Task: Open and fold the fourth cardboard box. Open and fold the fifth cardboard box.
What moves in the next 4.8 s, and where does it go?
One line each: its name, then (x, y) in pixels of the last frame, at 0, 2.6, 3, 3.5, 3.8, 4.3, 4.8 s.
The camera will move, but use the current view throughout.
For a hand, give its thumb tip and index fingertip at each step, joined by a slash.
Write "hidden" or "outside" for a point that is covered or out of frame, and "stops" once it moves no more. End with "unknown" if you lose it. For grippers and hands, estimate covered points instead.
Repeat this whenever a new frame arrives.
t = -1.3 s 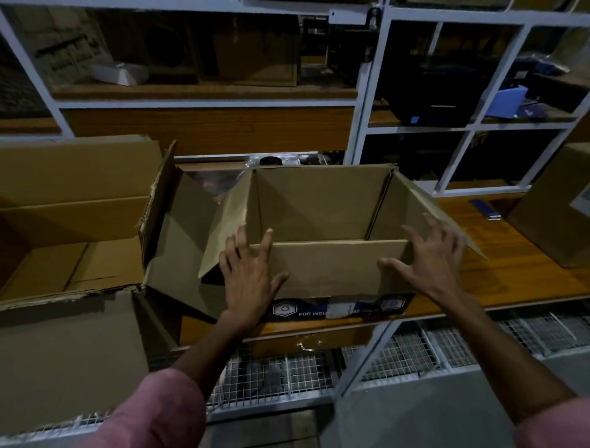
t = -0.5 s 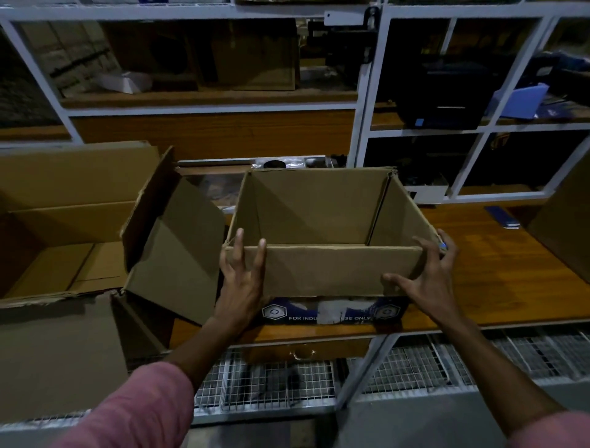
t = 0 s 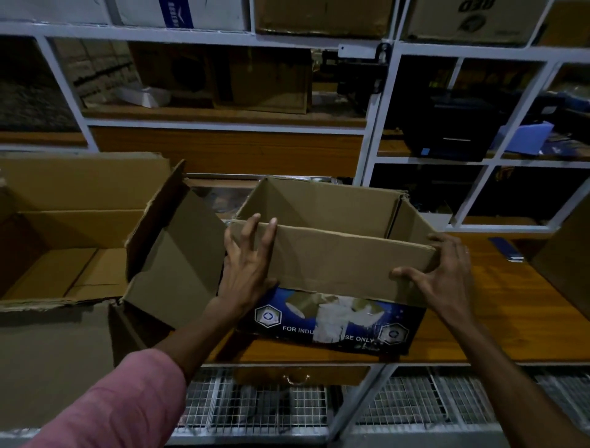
cardboard box with blue printed side: (330, 268) outside outside outside outside outside outside
left hand: (281, 286)/(274, 221) outside outside outside outside outside (174, 280)/(182, 235)
right hand: (394, 272)/(428, 239) (23, 215)/(71, 203) (47, 235)/(95, 217) (44, 247)/(83, 233) (36, 250)/(76, 234) (12, 252)/(51, 213) (171, 253)/(211, 222)

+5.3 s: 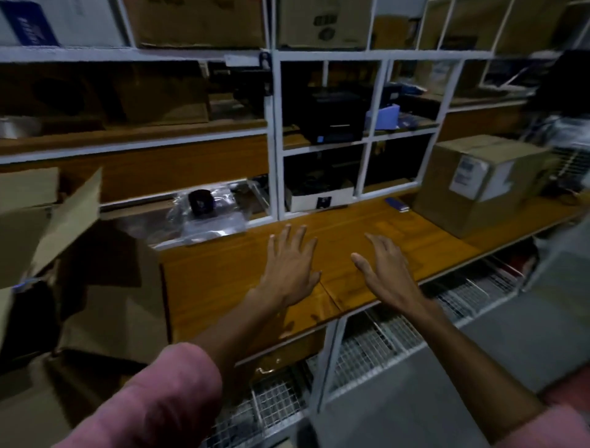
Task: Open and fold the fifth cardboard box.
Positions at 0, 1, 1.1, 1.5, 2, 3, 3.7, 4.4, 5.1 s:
brown cardboard box with white labels: (479, 183) (479, 183) (479, 183) (499, 179) (512, 170) (454, 194) (410, 205) (369, 220) (282, 225)
left hand: (321, 268)/(314, 233) (410, 220)/(408, 195) (422, 218)/(420, 194) (467, 201)/(462, 179) (464, 195)/(465, 167) (427, 185)/(414, 170) (363, 189)/(337, 182) (309, 201)/(285, 205) (232, 211)/(213, 205)
right hand: (353, 252)/(366, 234) (422, 205)/(429, 195) (432, 204)/(438, 194) (480, 172)/(491, 159) (470, 176)/(473, 166) (455, 191)/(466, 181) (418, 181)/(415, 173) (380, 186)/(374, 175) (327, 198)/(335, 190)

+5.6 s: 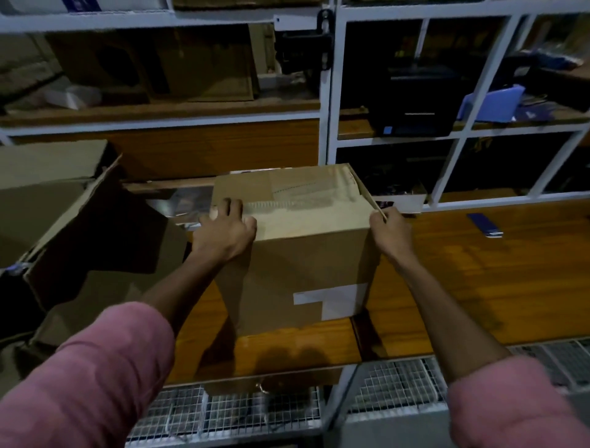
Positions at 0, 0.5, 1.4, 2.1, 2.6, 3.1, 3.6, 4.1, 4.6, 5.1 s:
brown cardboard box with white labels: (297, 248) (295, 245) (288, 250) (285, 261) (284, 257) (284, 260) (292, 260) (289, 261) (284, 279) (286, 267)
left hand: (252, 215)/(239, 202) (261, 214)/(259, 197) (272, 201)/(265, 189) (278, 248)/(283, 243) (316, 230)/(308, 233) (255, 234)/(249, 230) (223, 232)/(214, 236) (213, 237)/(210, 237) (201, 255)/(199, 250) (248, 248)/(259, 249)
right hand: (376, 211)/(375, 218) (383, 212)/(380, 219) (358, 218)/(374, 211) (303, 255)/(306, 238) (315, 262)/(310, 254) (307, 258)/(306, 249) (297, 256)/(307, 246) (300, 253)/(305, 248) (302, 258)/(301, 268) (280, 249)/(286, 238)

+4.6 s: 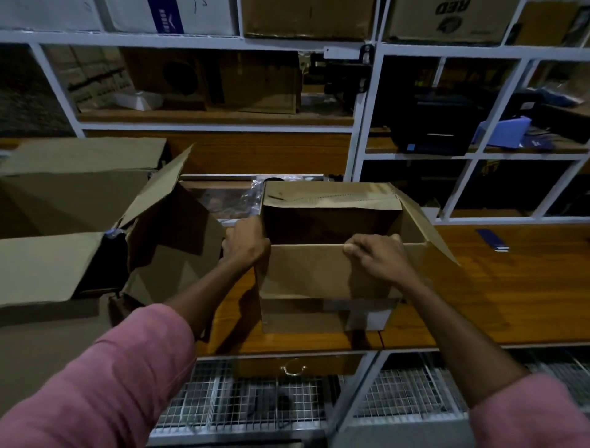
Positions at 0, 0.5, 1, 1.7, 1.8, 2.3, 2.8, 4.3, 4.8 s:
brown cardboard box with white labels: (332, 259) (328, 249) (321, 243) (315, 238) (316, 239) (329, 245) (332, 254) (155, 6) outside
left hand: (262, 235)/(261, 230) (299, 233)/(307, 235) (289, 203)/(289, 175) (288, 190)/(286, 188) (299, 200)/(297, 198) (317, 250)/(302, 252) (295, 296)/(276, 228) unknown
right hand: (350, 241)/(347, 250) (326, 236)/(328, 229) (316, 198)/(321, 176) (320, 194)/(321, 183) (326, 208)/(326, 202) (351, 258)/(357, 248) (379, 278)/(409, 232) (254, 42)/outside outside

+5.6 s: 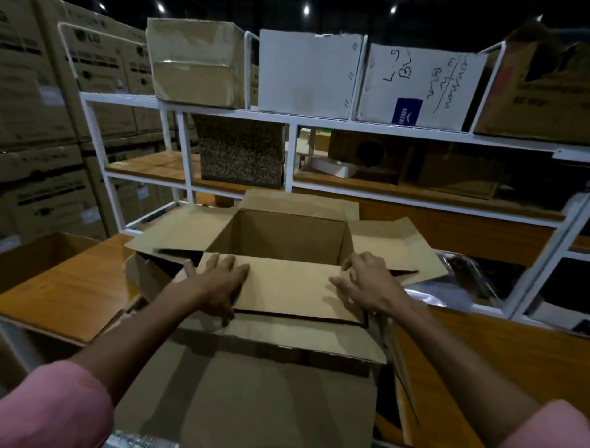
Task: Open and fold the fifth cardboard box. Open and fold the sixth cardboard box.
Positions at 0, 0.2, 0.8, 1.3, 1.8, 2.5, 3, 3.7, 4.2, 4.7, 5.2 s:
left hand: (234, 316)/(245, 260) (281, 308)/(279, 261) (550, 399)/(556, 347) outside outside outside outside outside outside outside outside
right hand: (330, 276)/(342, 269) (328, 289)/(338, 276) (584, 385)/(580, 367) outside outside outside outside outside outside outside outside

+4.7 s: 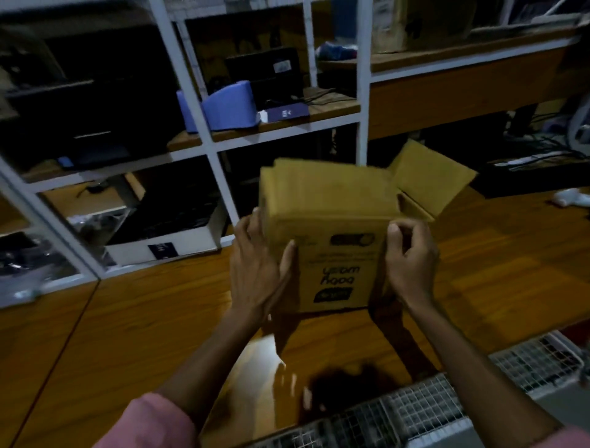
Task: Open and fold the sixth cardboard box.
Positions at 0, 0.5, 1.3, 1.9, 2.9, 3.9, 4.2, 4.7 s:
small yellow baby wash carton: (332, 236) (234, 273) outside outside outside outside hidden hidden
left hand: (293, 238)/(257, 209) (251, 256)/(230, 233) outside outside outside outside outside outside
right hand: (393, 229)/(391, 227) (338, 215)/(347, 202) outside outside outside outside outside outside

